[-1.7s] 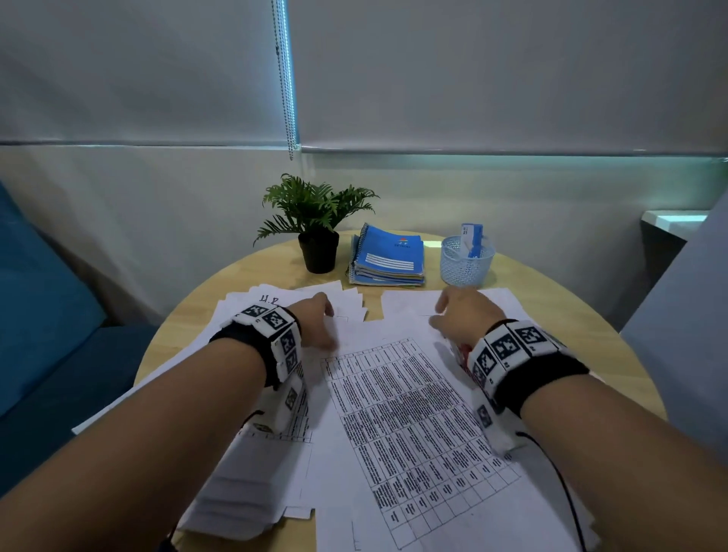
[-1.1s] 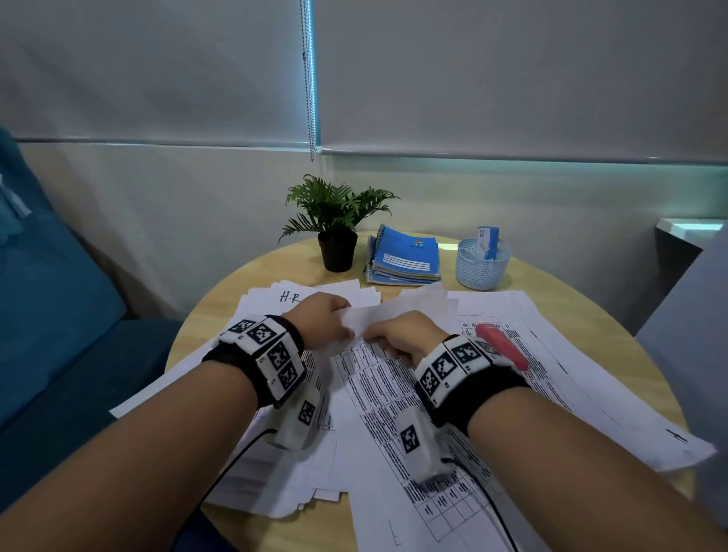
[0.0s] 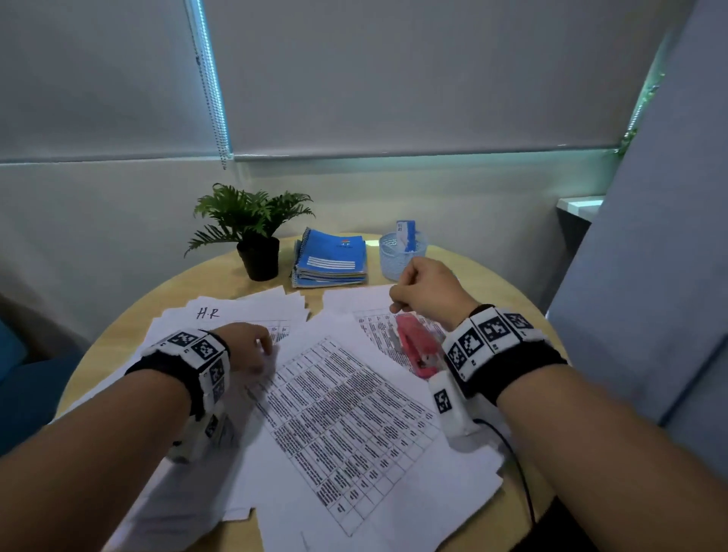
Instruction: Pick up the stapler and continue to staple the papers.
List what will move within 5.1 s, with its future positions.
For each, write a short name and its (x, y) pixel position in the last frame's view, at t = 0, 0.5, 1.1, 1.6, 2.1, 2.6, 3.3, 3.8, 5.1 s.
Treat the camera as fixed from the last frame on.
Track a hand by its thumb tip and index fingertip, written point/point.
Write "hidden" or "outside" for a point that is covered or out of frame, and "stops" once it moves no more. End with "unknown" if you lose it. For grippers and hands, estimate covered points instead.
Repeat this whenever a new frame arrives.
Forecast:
red stapler: (417, 345) (417, 345) (417, 345) (417, 345) (411, 338) (356, 355) (339, 345) (348, 359) (434, 339)
left hand: (261, 362)/(270, 349) (252, 364)/(262, 350) (246, 369)/(259, 351) (272, 367)/(278, 345) (294, 366)/(313, 349) (297, 356)/(321, 353) (293, 360)/(323, 354) (298, 361)/(323, 351) (310, 357)/(299, 335)
right hand: (395, 294)/(402, 285) (600, 335)/(593, 347) (648, 359)/(636, 356) (464, 308)/(468, 310) (396, 319)/(407, 319) (342, 344)/(356, 326) (339, 342)/(347, 325) (335, 333)/(346, 328) (384, 310)/(394, 301)

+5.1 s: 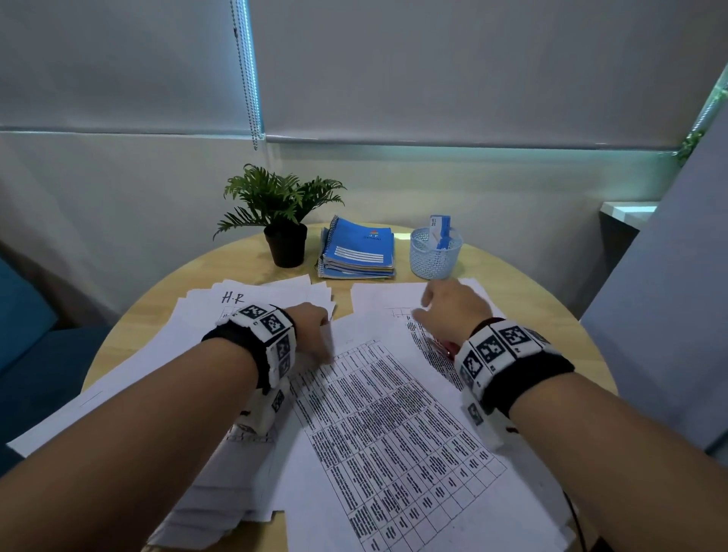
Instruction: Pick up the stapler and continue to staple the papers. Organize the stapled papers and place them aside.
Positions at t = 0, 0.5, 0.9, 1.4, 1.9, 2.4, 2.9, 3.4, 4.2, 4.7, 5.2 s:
set of sheets with printed table: (392, 438) (375, 442) (374, 437) (377, 435) (380, 436) (380, 436) (380, 436) (394, 416) (359, 257) (348, 223) (331, 243)
left hand: (335, 354)/(324, 328) (330, 325)/(345, 310) (329, 311)/(340, 302) (321, 316)/(324, 306) (323, 358)/(327, 342) (305, 364)/(309, 346) (300, 362)/(309, 344) (325, 311)/(328, 285) (284, 192)/(262, 177) (286, 212)/(270, 192) (294, 195)/(305, 188)
right hand: (416, 310)/(426, 301) (359, 325)/(370, 331) (356, 312)/(362, 328) (389, 288)/(395, 289) (573, 302)/(565, 302) (677, 404)/(659, 406) (721, 410)/(688, 406) (562, 322)/(558, 324) (419, 229)/(423, 223) (420, 224)/(435, 210) (400, 187)/(434, 122)

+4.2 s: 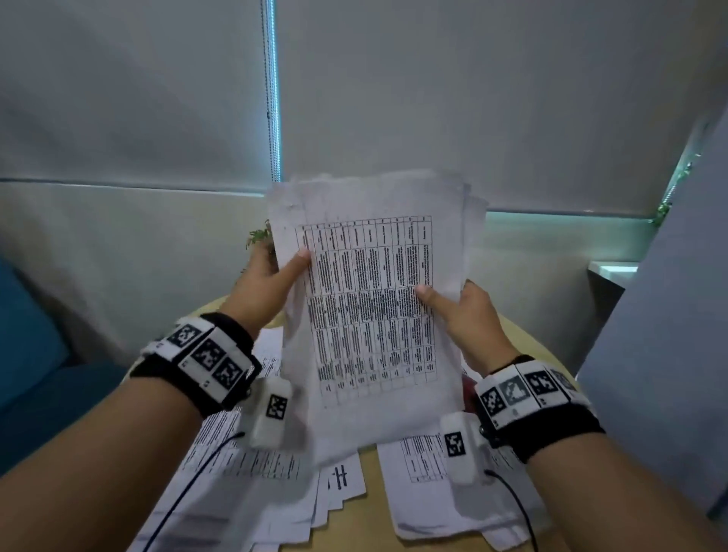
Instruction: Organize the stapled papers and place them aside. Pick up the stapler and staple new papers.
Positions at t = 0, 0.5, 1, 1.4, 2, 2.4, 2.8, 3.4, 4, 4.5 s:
set of sheets with printed table: (371, 307) (362, 279) (350, 296) (354, 310) (344, 330) (340, 321) (338, 327) (324, 367) (342, 384) (345, 397)
left hand: (308, 250)/(288, 236) (307, 266)/(294, 249) (316, 253)/(325, 247) (258, 286)/(179, 258) (252, 298)/(228, 289) (247, 299)/(228, 285) (250, 308)/(233, 294) (288, 297)/(274, 254) (355, 311)/(372, 297) (360, 325)/(374, 314)
right hand: (419, 284)/(423, 279) (421, 279)/(434, 268) (404, 249)/(433, 199) (446, 278)/(448, 276) (427, 306)/(432, 300) (427, 297)/(439, 288) (419, 303)/(430, 294) (413, 324)/(408, 318) (440, 325)/(449, 325) (441, 392)/(462, 382)

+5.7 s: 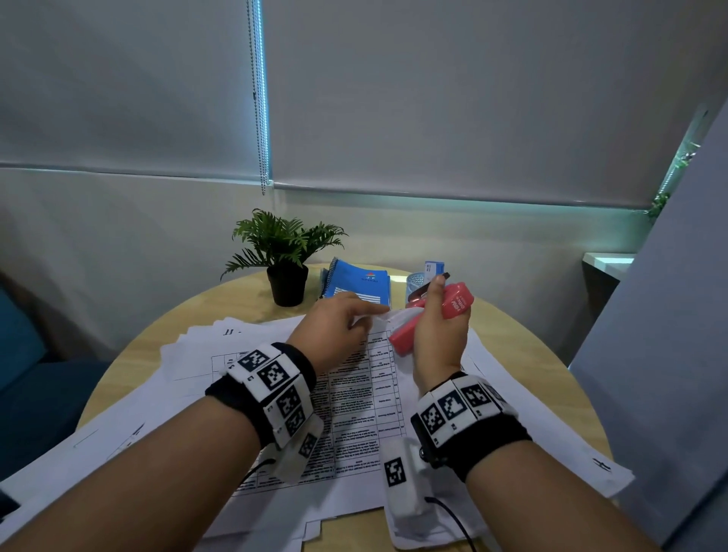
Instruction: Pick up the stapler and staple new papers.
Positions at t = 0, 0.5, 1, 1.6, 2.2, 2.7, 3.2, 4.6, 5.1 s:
red stapler: (430, 318) (433, 316) (468, 300) (420, 347) (505, 388) (412, 387) (369, 384) (381, 362) (437, 410)
set of sheets with printed table: (339, 415) (340, 417) (331, 402) (339, 335) (459, 447) (441, 375) stops
set of printed sheets marked H.R: (222, 366) (222, 366) (222, 366) (222, 366) (222, 366) (222, 366) (248, 436) (293, 345) (378, 463)
left hand: (368, 318)/(389, 305) (375, 324)/(396, 309) (334, 305)/(332, 301) (286, 232)/(280, 238) (272, 406)/(274, 387) (273, 414)/(280, 393) (244, 351)/(246, 340) (225, 199)/(228, 195) (283, 373)/(295, 344)
right hand: (442, 276)/(443, 283) (439, 274)/(427, 283) (477, 260)/(467, 274) (414, 297)/(398, 315) (455, 335)/(473, 364) (375, 350)/(403, 381) (353, 359)/(368, 356) (359, 312)/(352, 335) (387, 362)/(425, 382)

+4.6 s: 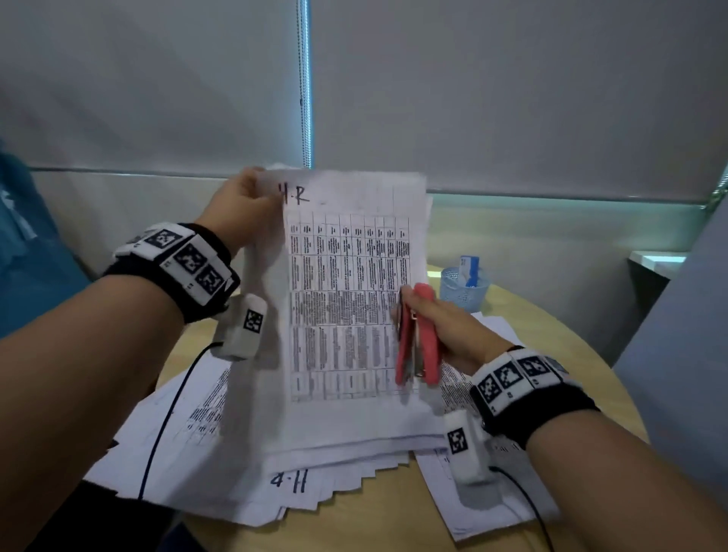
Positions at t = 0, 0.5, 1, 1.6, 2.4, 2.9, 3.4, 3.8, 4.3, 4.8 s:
red stapler: (419, 336) (470, 388) (400, 389) (387, 384) (390, 379) (389, 376) (452, 383) (444, 388) hidden hidden
set of printed sheets marked H.R: (347, 307) (415, 421) (404, 418) (404, 418) (404, 418) (404, 418) (404, 418) (404, 418) (386, 417) (364, 396)
left hand: (283, 192)/(285, 188) (326, 351)/(336, 327) (329, 375)/(338, 346) (343, 369)/(355, 368) (343, 373)/(364, 366) (349, 366)/(366, 365) (341, 373)/(364, 366) (343, 391)/(360, 378) (308, 390)/(327, 379) (280, 405)/(307, 393)
right hand: (398, 293)/(391, 316) (422, 342)/(458, 366) (379, 370)/(396, 370) (382, 368)/(389, 351) (381, 371)/(383, 358) (380, 367)/(397, 374) (429, 360)/(443, 364) (425, 387)/(433, 365) (375, 332)/(380, 325) (321, 346)/(322, 335)

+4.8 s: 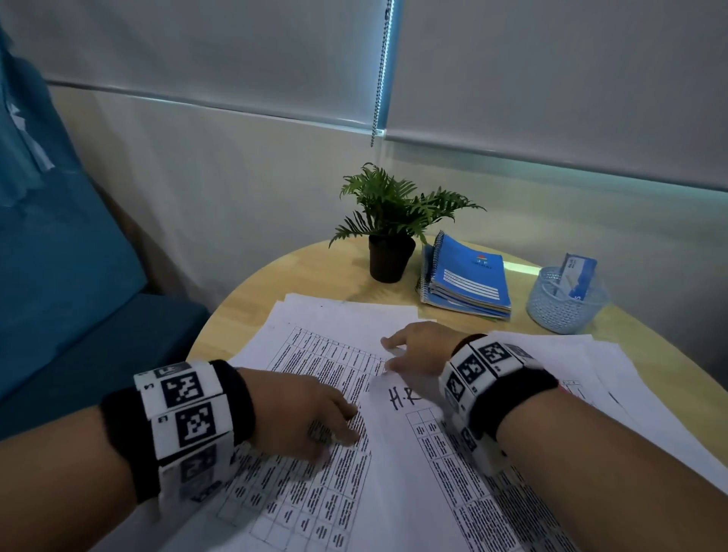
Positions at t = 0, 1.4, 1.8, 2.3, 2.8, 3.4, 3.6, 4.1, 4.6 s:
red stapler: hidden (530, 414) (497, 424) (483, 424) (484, 426) (485, 428) (504, 436) (591, 429) hidden
set of printed sheets marked H.R: (483, 501) (537, 527) (527, 542) (527, 542) (527, 542) (527, 542) (527, 542) (527, 542) (501, 488)
left hand: (335, 449)/(369, 430) (419, 439)/(443, 407) (410, 439)/(448, 412) (410, 441)/(451, 412) (409, 433)/(453, 407) (410, 434)/(450, 397) (415, 442)/(443, 407) (427, 421)/(412, 366) (445, 363)/(441, 360)
right hand: (384, 359)/(382, 339) (496, 403)/(500, 367) (469, 411)/(470, 381) (459, 397)/(464, 370) (454, 391)/(468, 374) (463, 395)/(467, 387) (480, 396)/(484, 388) (543, 373)/(563, 357) (480, 357)/(498, 368)

